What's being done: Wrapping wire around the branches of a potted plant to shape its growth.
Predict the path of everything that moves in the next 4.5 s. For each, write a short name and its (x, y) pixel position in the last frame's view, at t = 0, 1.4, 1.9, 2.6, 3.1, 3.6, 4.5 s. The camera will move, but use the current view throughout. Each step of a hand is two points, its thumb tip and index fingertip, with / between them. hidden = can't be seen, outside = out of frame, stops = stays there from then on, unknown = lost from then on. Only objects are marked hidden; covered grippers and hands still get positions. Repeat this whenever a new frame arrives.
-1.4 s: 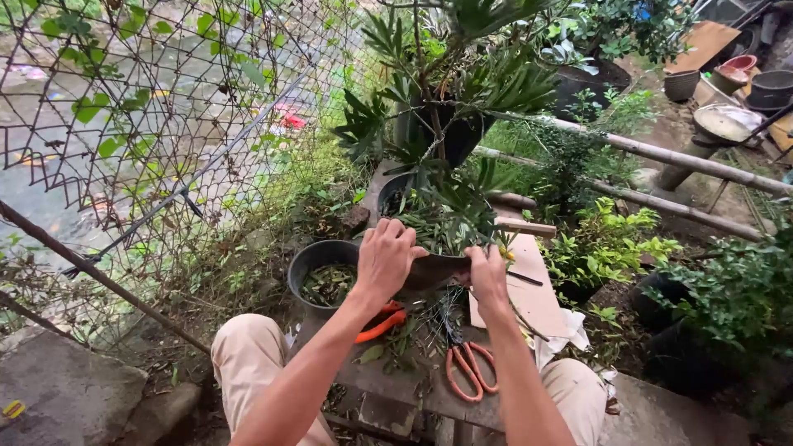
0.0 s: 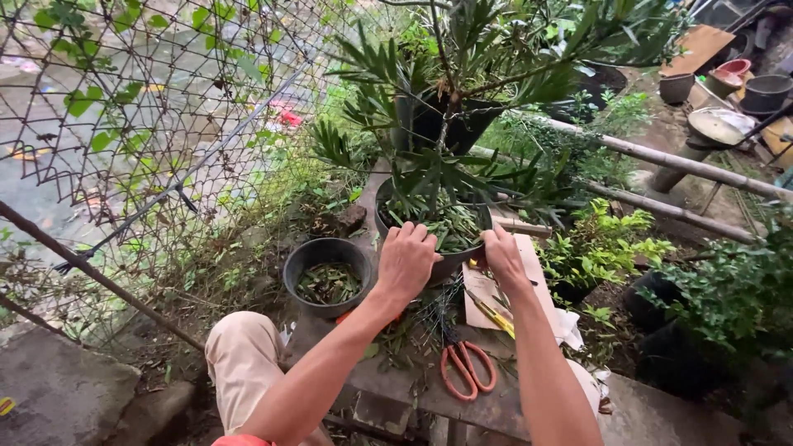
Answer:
left hand: (439, 261)/(427, 249) (468, 193)/(465, 171) (463, 181)/(457, 180) (442, 190)/(440, 191) (445, 183)/(445, 162) (471, 189)/(468, 162) (463, 168)/(460, 174)
right hand: (481, 237)/(479, 227) (458, 227)/(452, 199) (474, 176)/(466, 173) (455, 185)/(454, 177) (473, 171)/(464, 176) (480, 185)/(471, 186) (466, 165)/(468, 160)

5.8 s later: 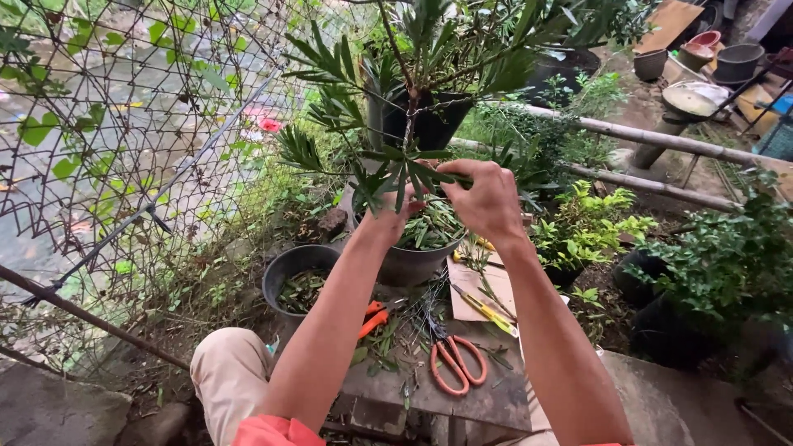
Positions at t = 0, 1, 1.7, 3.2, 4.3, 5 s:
left hand: (429, 177)/(423, 162) (414, 164)/(413, 172) (433, 148)/(418, 163) (399, 160)/(402, 179) (407, 172)/(412, 180) (407, 158)/(417, 164)
right hand: (442, 185)/(433, 172) (444, 180)/(433, 176) (420, 185)/(433, 172) (455, 138)/(437, 149) (433, 138)/(433, 138) (423, 173)/(421, 160)

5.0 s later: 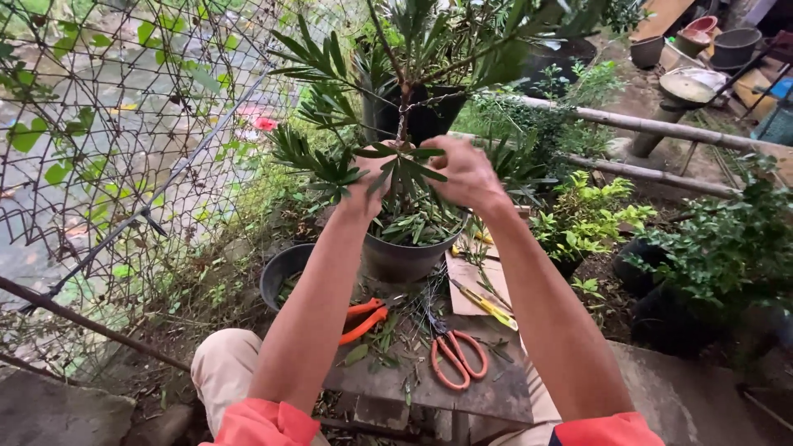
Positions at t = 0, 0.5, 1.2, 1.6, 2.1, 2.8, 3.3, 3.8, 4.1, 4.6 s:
short piece of thin wire: hidden hidden (421, 160) (426, 145) (426, 146) (426, 147) (428, 154) (437, 141) (441, 134) (434, 137)
left hand: (399, 157)/(410, 163) (387, 143)/(404, 148) (421, 155)/(418, 156) (418, 145)/(414, 155) (396, 154)/(400, 159) (401, 156)/(392, 156) (396, 154)/(401, 166) (411, 143)/(405, 153) (424, 131)/(408, 140) (409, 133)/(397, 134)
right hand: (417, 171)/(414, 158) (426, 168)/(418, 157) (418, 169)/(413, 165) (432, 147)/(424, 141) (421, 176)/(417, 173) (437, 161)/(426, 151) (438, 166)/(417, 154) (423, 175)/(429, 163) (438, 140)/(435, 140) (431, 139)/(428, 140)

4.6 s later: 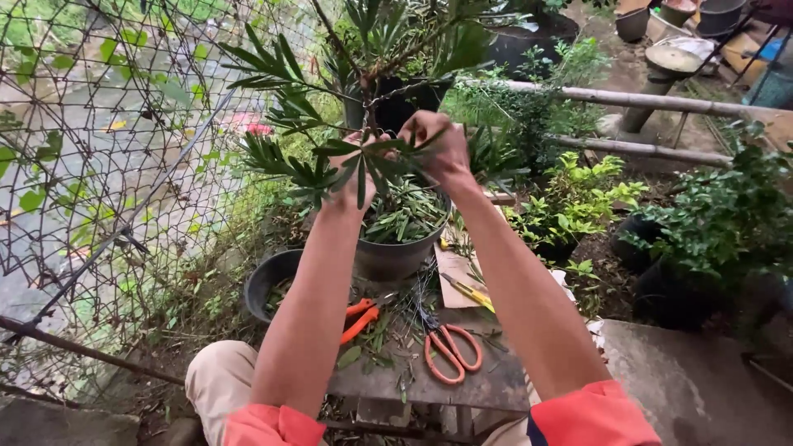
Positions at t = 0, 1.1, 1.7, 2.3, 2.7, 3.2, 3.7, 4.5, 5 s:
short piece of thin wire: (403, 134) hidden hidden (420, 239) (414, 266) (415, 278) (417, 276) (434, 284) (430, 283)
left hand: (377, 132)/(365, 133) (370, 146)/(365, 131) (396, 168)/(392, 167) (417, 226)/(422, 227) (402, 259)/(404, 259) (408, 284)/(414, 301) (403, 279)/(412, 287) (421, 281)/(428, 287) (418, 278)/(429, 289)
right hand: (400, 136)/(397, 138) (404, 154)/(399, 149) (415, 150)/(410, 146) (420, 257)/(416, 254) (433, 263)/(423, 259) (424, 281)/(418, 269) (426, 286)/(423, 276) (450, 266)/(442, 271) (453, 261)/(444, 266)

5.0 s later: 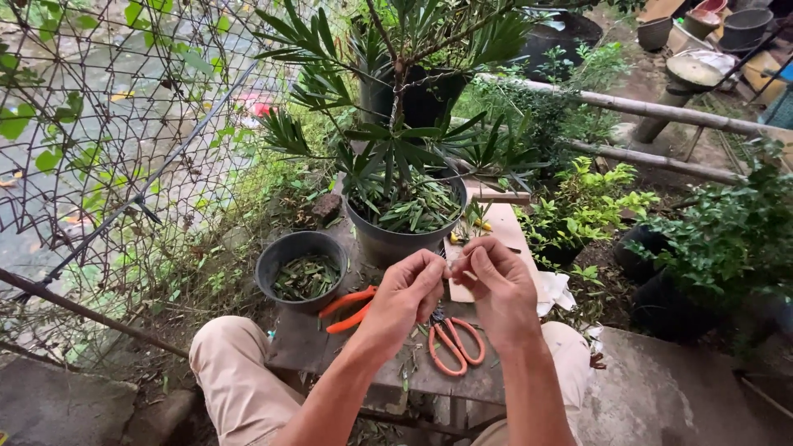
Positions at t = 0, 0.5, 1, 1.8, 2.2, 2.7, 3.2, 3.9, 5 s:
left hand: (438, 262)/(449, 274) (450, 270)/(454, 290) (457, 278)/(456, 300) (455, 281)/(452, 293) (455, 286)/(448, 298) (444, 280)/(448, 280) (445, 280)/(450, 282) (432, 266)/(443, 277) (426, 269)/(433, 289)
right hand: (474, 249)/(464, 253) (469, 261)/(472, 263) (476, 267)/(483, 267) (480, 265)/(484, 257) (476, 262)/(485, 262) (469, 263)/(469, 261) (473, 261)/(475, 261) (461, 261)/(471, 238) (454, 274)/(450, 276)

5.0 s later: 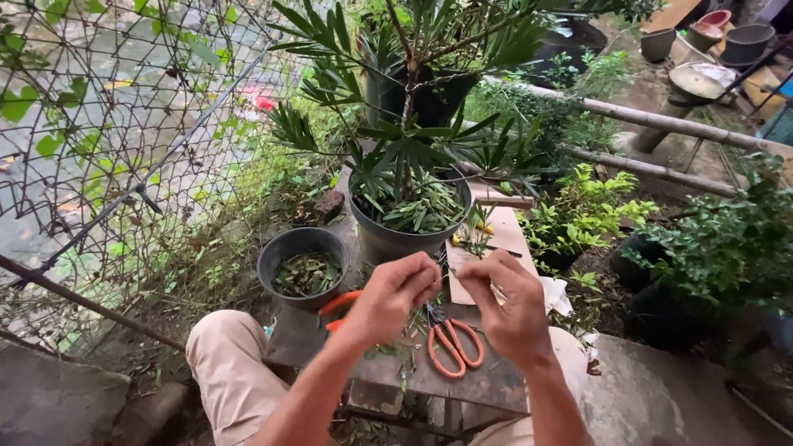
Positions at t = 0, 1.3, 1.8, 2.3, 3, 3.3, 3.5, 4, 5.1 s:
short piece of thin wire: (447, 273) (469, 270) (469, 265) (455, 270) (463, 266) (471, 269) (473, 268) (465, 264) (479, 273)
left hand: (432, 271)/(438, 291) (458, 279)/(462, 281) (459, 272)/(458, 281) (442, 268)/(444, 282) (442, 254)/(454, 271) (459, 265)/(469, 281) (450, 265)/(463, 277) (453, 267)/(455, 281) (471, 288)/(477, 278)
right hand: (460, 276)/(456, 278) (479, 260)/(482, 260) (479, 263)/(474, 265) (469, 276)/(467, 282) (502, 258)/(503, 248) (498, 250)/(502, 249) (510, 245)/(515, 244) (490, 252)/(491, 249) (491, 252)/(496, 251)

